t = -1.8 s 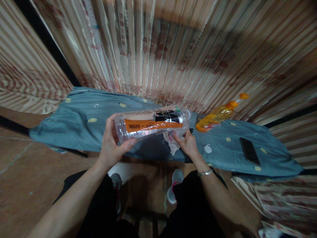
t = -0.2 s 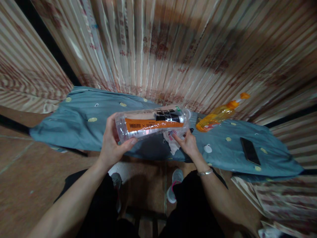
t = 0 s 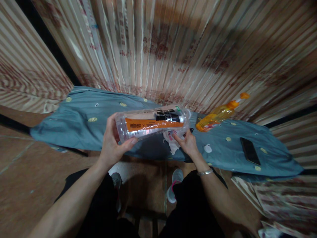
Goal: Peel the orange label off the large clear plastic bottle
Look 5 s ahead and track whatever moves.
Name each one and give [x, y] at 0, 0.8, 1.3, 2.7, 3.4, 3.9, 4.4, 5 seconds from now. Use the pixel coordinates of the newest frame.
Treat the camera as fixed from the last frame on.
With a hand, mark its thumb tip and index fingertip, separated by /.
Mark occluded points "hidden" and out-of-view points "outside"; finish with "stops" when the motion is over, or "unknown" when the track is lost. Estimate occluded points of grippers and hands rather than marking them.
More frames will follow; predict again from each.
large clear plastic bottle with orange label: [153, 123] [152, 124] [152, 126] [151, 128] [152, 128] [151, 128] stops
left hand: [137, 137]/[124, 116] [140, 142]/[122, 119] [139, 145]/[118, 122] [139, 148]/[124, 125] [142, 148]/[126, 127] [139, 147]/[125, 126] [143, 152]/[123, 122] [143, 151]/[123, 125]

